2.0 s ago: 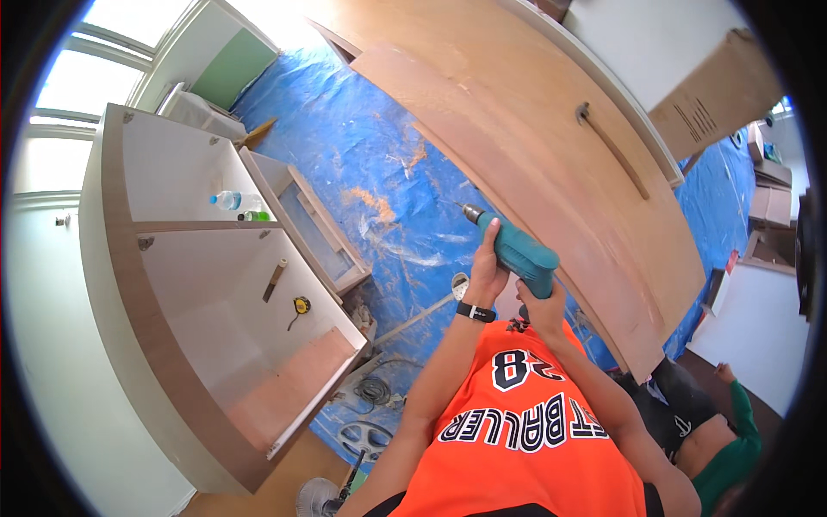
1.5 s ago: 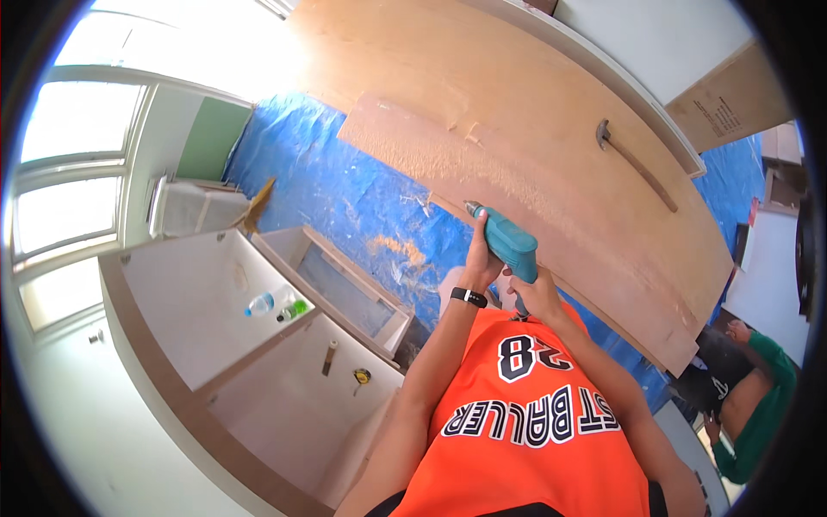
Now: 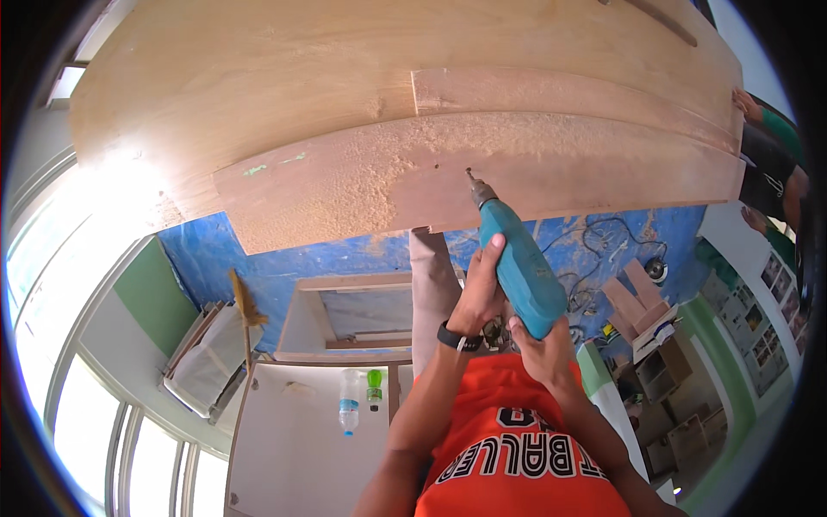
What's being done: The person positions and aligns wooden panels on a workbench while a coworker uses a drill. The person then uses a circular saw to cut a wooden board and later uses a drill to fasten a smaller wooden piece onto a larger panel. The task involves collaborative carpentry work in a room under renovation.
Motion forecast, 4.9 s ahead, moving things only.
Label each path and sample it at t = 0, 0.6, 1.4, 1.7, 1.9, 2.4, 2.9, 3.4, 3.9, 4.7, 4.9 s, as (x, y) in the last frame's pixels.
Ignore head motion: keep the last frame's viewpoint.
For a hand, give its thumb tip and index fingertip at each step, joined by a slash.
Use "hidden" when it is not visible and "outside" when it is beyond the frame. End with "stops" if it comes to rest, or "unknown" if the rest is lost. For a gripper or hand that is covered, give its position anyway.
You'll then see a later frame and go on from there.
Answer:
teal electric drill: (522, 265) (527, 258) (524, 260) (526, 258) (534, 255) (545, 240) (543, 240) (547, 245) (547, 252) stops
left hand: (494, 235)/(517, 235) (494, 221)/(527, 228) (488, 225)/(523, 226) (488, 219)/(525, 222) (493, 212)/(533, 216) (500, 190)/(541, 200) (488, 202)/(546, 206) (498, 201)/(544, 205) (499, 209)/(553, 222) (498, 213)/(553, 228) (495, 211)/(549, 228)
right hand: (519, 318)/(522, 311) (522, 314)/(521, 297) (518, 318)/(525, 308) (522, 314)/(522, 306) (526, 309)/(528, 301) (538, 298)/(534, 286) (543, 293)/(543, 291) (543, 300)/(543, 300) (540, 308)/(541, 299) stops

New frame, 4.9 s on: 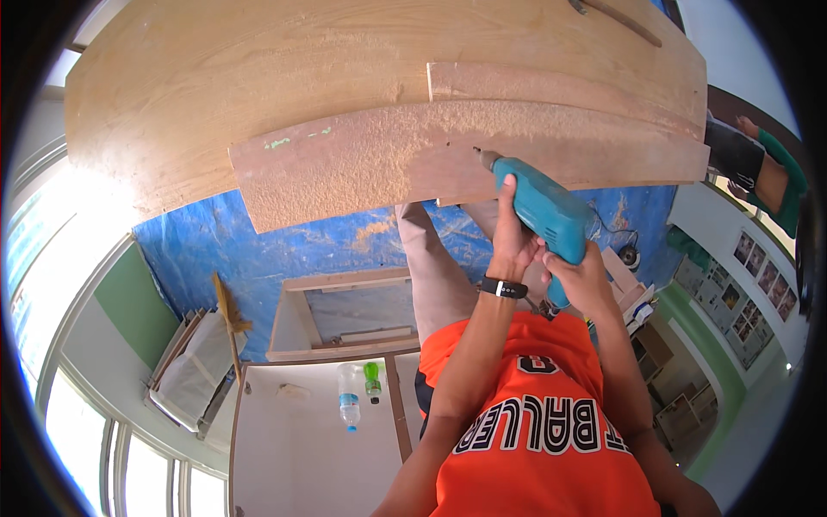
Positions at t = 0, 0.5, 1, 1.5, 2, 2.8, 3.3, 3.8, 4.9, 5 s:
teal electric drill: (543, 208) (548, 215) (548, 211) (554, 210) (551, 211) (576, 238) (597, 265) (602, 274) (596, 241) (599, 240)
left hand: (501, 176)/(544, 191) (508, 182)/(546, 187) (505, 181)/(543, 187) (512, 179)/(550, 190) (509, 179)/(547, 183) (533, 201)/(569, 212) (470, 140)/(484, 149) (477, 153)/(478, 154) (464, 155)/(468, 161) (464, 150)/(468, 159)
right hand: (548, 257)/(543, 250) (553, 264)/(550, 263) (550, 261)/(547, 259) (554, 256)/(549, 251) (552, 260)/(551, 257) (571, 289)/(567, 280) (581, 319)/(582, 294) (582, 320)/(581, 305) (588, 289)/(583, 278) (592, 287)/(586, 276)

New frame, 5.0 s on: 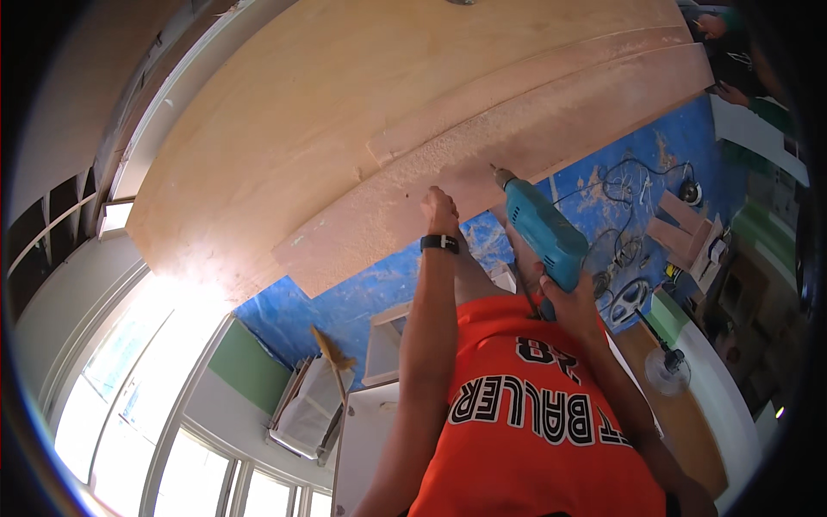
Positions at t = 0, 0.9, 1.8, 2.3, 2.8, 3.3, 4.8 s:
teal electric drill: (545, 231) (531, 236) (502, 281) (527, 304) (501, 318) (471, 330) (448, 355)
long narrow plywood plank: (470, 167) (519, 131) (501, 103) (479, 38) stops
left hand: (435, 187)/(437, 194) (425, 231)/(422, 237) (339, 223)/(375, 212) (273, 155)/(289, 148) (290, 144)/(300, 150) (411, 220)/(419, 221) (300, 284)/(300, 271)
right hand: (547, 279)/(542, 269) (519, 284)/(521, 281) (490, 324)/(496, 315) (515, 338)/(514, 327) (488, 353)/(490, 344) (453, 363)/(459, 354) (436, 372)/(442, 368)

